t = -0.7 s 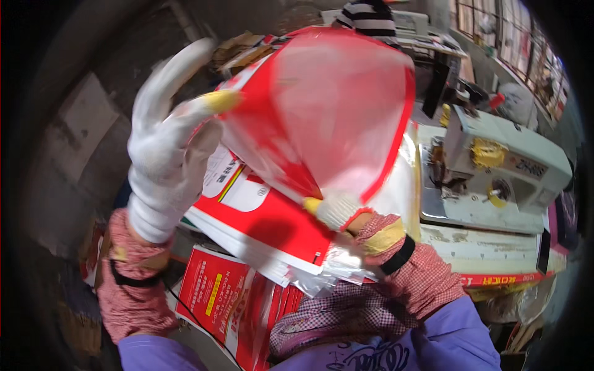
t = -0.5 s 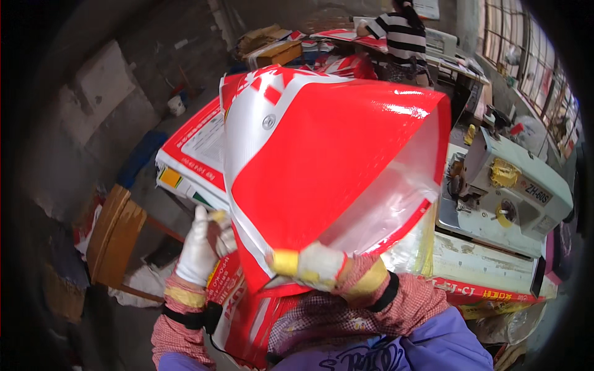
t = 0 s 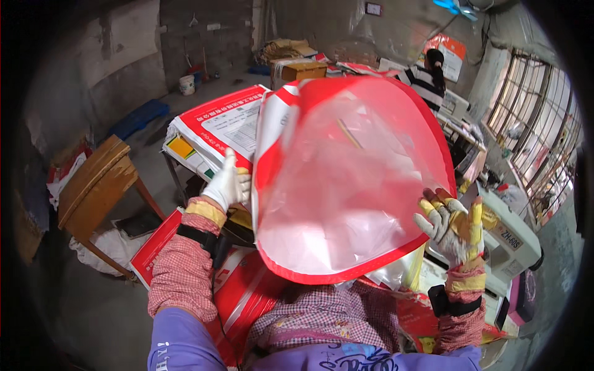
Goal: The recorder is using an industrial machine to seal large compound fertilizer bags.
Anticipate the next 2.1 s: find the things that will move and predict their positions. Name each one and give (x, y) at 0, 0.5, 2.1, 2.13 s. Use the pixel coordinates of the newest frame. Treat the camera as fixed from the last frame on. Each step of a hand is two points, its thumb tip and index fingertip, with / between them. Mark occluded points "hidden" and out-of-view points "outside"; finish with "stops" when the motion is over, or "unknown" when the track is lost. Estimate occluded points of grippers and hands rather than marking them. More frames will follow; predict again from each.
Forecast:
red and white fertilizer bag with clear liner: (348, 172) (387, 182) (145, 249) (146, 252)
left hand: (229, 149)/(250, 170) (244, 166)/(267, 180) (150, 328)/(158, 330) (148, 327)/(155, 331)
right hand: (479, 202)/(443, 195) (508, 201)/(501, 187) (241, 257)/(241, 256) (238, 258)/(239, 257)

